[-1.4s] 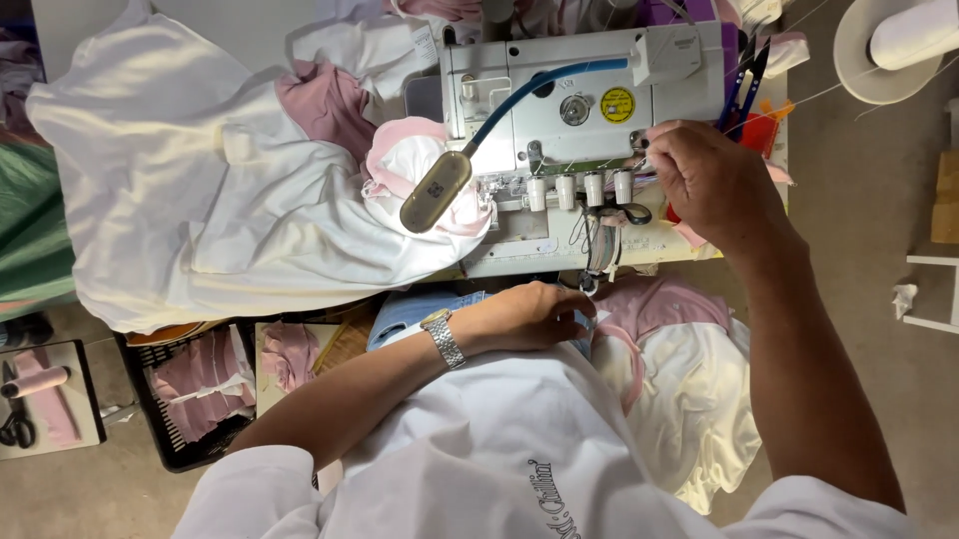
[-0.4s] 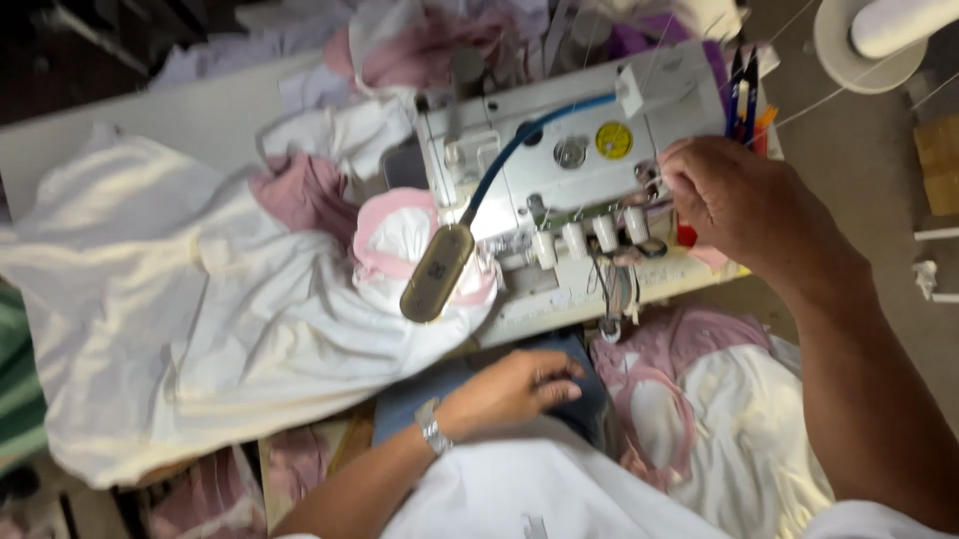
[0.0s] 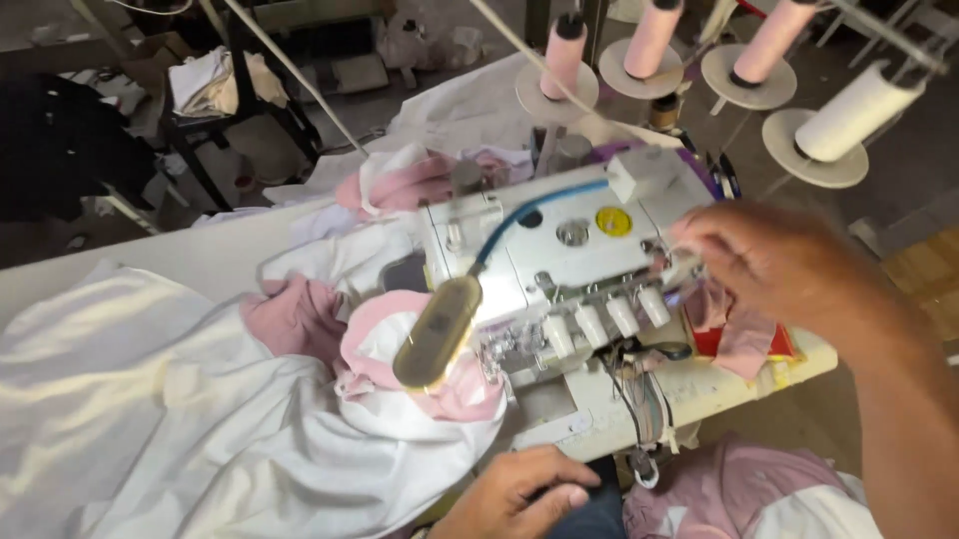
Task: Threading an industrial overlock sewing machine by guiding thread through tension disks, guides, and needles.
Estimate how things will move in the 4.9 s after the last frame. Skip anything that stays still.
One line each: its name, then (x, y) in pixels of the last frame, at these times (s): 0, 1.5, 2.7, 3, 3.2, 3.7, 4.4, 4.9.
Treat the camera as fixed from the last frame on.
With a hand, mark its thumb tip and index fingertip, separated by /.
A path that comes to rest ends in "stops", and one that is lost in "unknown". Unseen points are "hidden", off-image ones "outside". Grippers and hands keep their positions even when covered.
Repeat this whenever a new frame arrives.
white sewing thread: (667, 247) (671, 248) (704, 288) (715, 302) (691, 323) (657, 328) (681, 353) (674, 356)
left hand: (584, 491)/(598, 479) (598, 451)/(591, 453) (689, 323)/(697, 298) (673, 327)/(688, 336) (676, 337)/(681, 348) (644, 340)/(651, 347) (673, 369)/(678, 380) (674, 369)/(670, 381)
right hand: (708, 255)/(692, 236) (701, 237)/(714, 248) (726, 305)/(728, 316) (819, 303)/(885, 282) outside unknown

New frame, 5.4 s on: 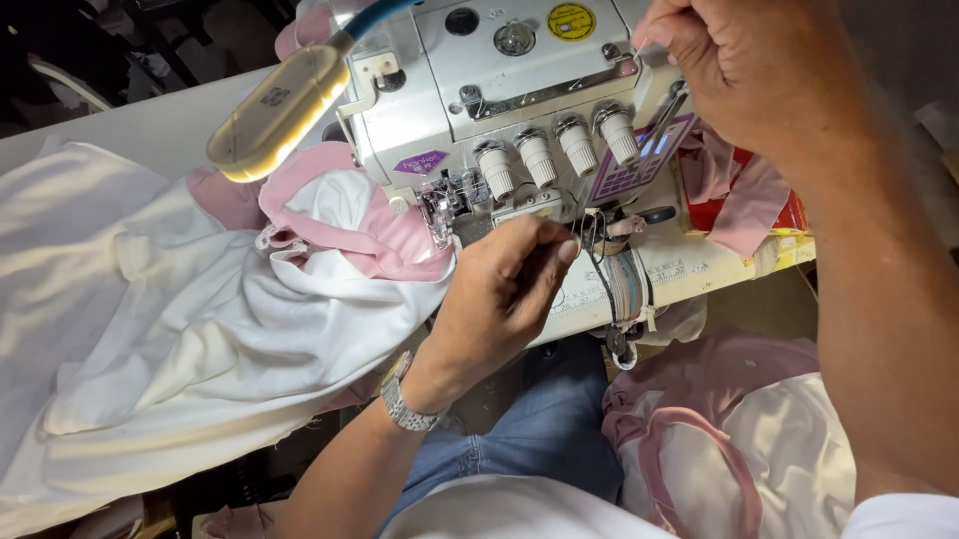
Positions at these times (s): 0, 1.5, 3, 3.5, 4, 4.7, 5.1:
white sewing thread: (632, 60) (571, 243) (752, 136) (681, 172) (675, 92) (640, 38) (633, 61)
left hand: (570, 249)/(563, 256) (550, 272)/(542, 283) (720, 151)/(715, 185) (709, 138)/(664, 170) (612, 89)/(624, 100) (526, 172)/(534, 168) (547, 156)/(551, 154)
right hand: (661, 15)/(654, 40) (664, 95)/(710, 34) (848, 108)/(808, 55) (719, 154)/(706, 59) (710, 74)/(708, 62) outside/(697, 15) (666, 24)/(678, 36)

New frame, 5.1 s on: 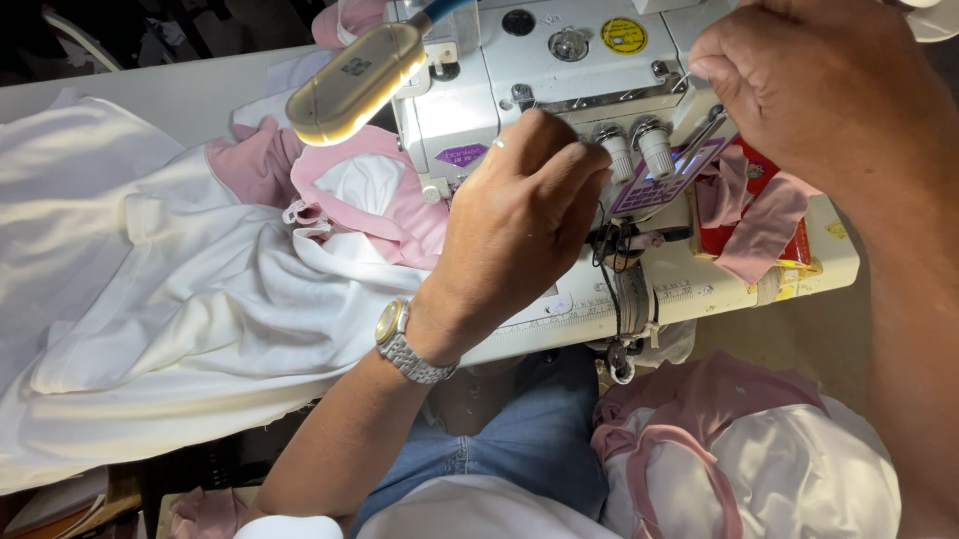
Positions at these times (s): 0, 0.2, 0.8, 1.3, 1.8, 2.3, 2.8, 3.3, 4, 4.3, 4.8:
white sewing thread: (682, 84) (675, 86) (673, 147) (670, 223) (634, 226) (665, 247) (638, 206) (598, 167) (635, 130) (640, 151) (643, 190)
dark thread snips: (790, 23) (790, 23) (790, 23) (790, 23) (790, 23) (790, 23) (790, 23) (790, 23) (790, 23) (790, 23) (711, 175)
left hand: (596, 164)/(600, 163) (646, 125)/(651, 118) (668, 78)/(662, 111) (628, 283)/(673, 313) (591, 314)/(593, 301) (646, 409)/(648, 407) (637, 224)/(648, 218) (580, 178)/(591, 192) (655, 181)/(635, 117) (613, 161)/(624, 194) (648, 175)/(651, 188)
right hand: (709, 54)/(721, 65) (705, 62)/(725, 77) (688, 73)/(644, 89) (813, 146)/(804, 170) (613, 197)/(617, 201) (673, 269)/(661, 279) (621, 306)/(610, 310) (612, 175)/(606, 152) (642, 141)/(642, 148) (688, 127)/(679, 127) (852, 61)/(846, 58)

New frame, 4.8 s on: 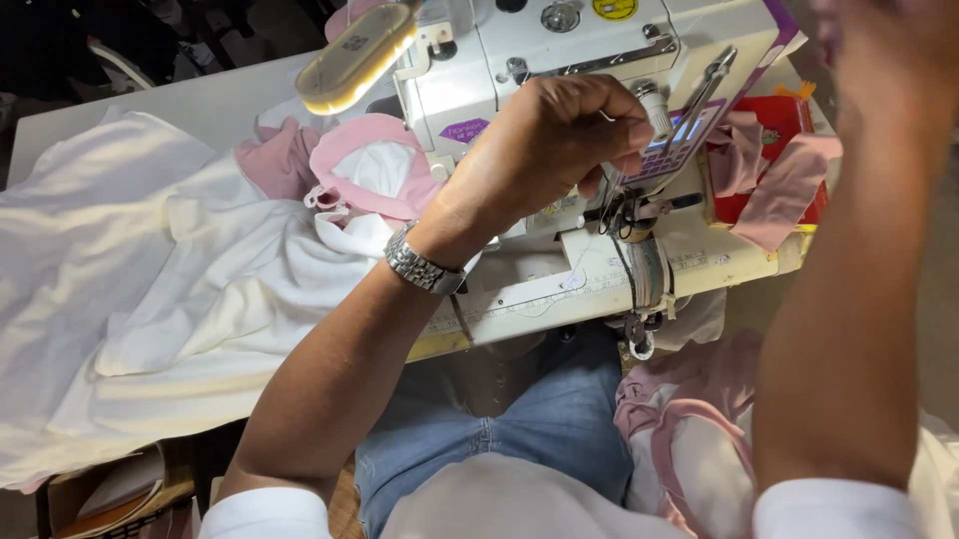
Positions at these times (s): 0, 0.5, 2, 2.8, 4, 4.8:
white sewing thread: (637, 150) (635, 195) (599, 109) (617, 110) (612, 109) (577, 145)
dark thread snips: (708, 135) (661, 247) outside stops
left hand: (641, 134)/(644, 147) (651, 153)/(663, 167) (555, 134)/(562, 134) (614, 117)/(604, 119) (602, 118)/(592, 122) (486, 179)/(467, 194)
right hand: (850, 9)/(846, 9) (648, 261)/(656, 240) (641, 93)/(630, 89) (624, 124)/(612, 100) (628, 119)/(616, 110) (630, 105)/(631, 112)

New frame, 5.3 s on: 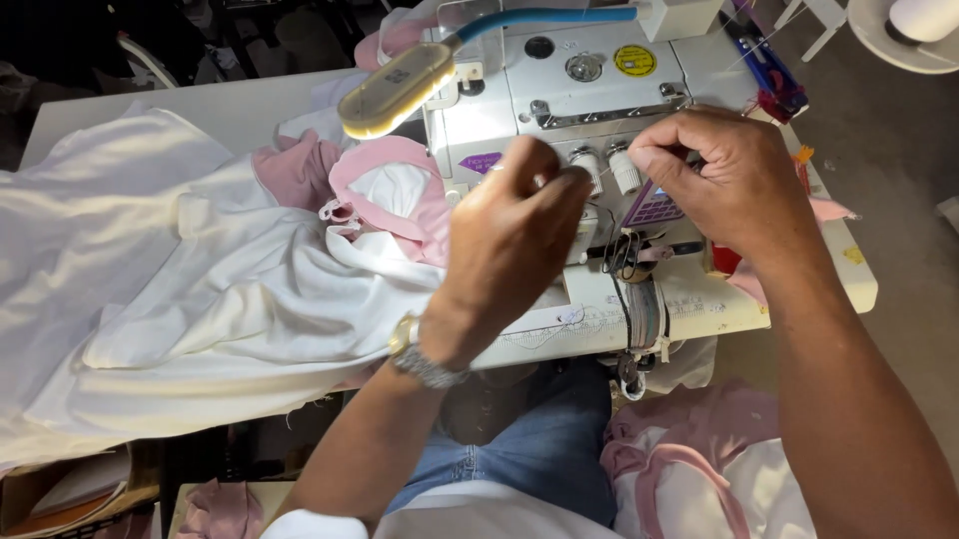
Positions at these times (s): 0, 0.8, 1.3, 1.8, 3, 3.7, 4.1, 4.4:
white sewing thread: (611, 163) (634, 156) (634, 158) (630, 157) (634, 157) (630, 163) (636, 160) (639, 158)
left hand: (592, 177)/(575, 186) (623, 160)/(611, 166) (613, 135)/(620, 146) (605, 160)/(600, 171) (611, 138)/(599, 145) (625, 184)/(597, 192) (617, 160)/(613, 170) (628, 157)/(629, 165)

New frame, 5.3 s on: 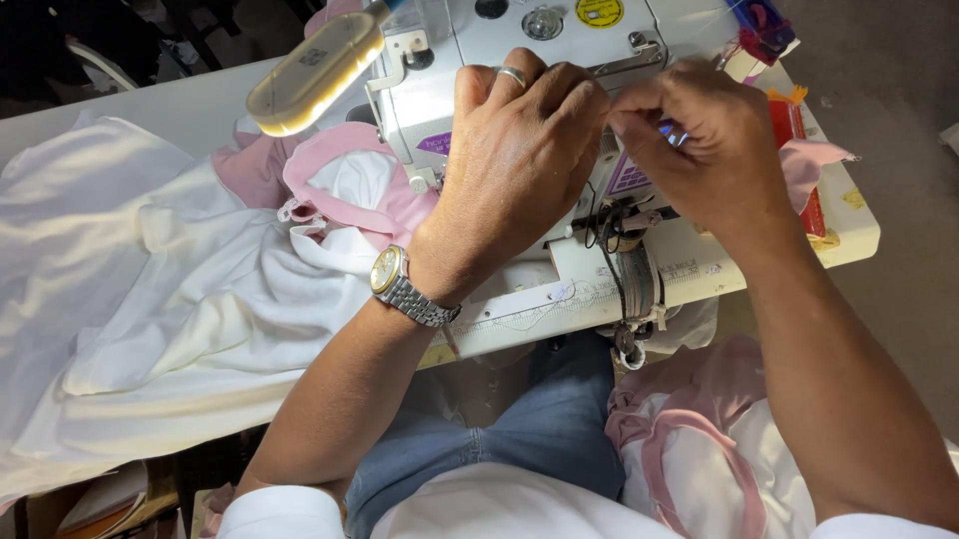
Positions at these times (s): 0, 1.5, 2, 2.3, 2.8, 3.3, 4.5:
white sewing thread: (607, 115) (596, 125) (600, 116) (594, 114) (599, 114) (597, 121) (587, 114)
left hand: (600, 109)/(585, 119) (588, 187)/(586, 188) (561, 164)/(547, 142) (589, 128)/(568, 121) (503, 151)/(535, 99) (579, 121)/(573, 118) (540, 151)/(555, 154)
right hand: (617, 111)/(616, 117) (616, 106)/(618, 127) (625, 108)/(623, 124) (620, 111)/(623, 116) (636, 117)/(628, 125) (622, 117)/(623, 117) (612, 105)/(614, 113)

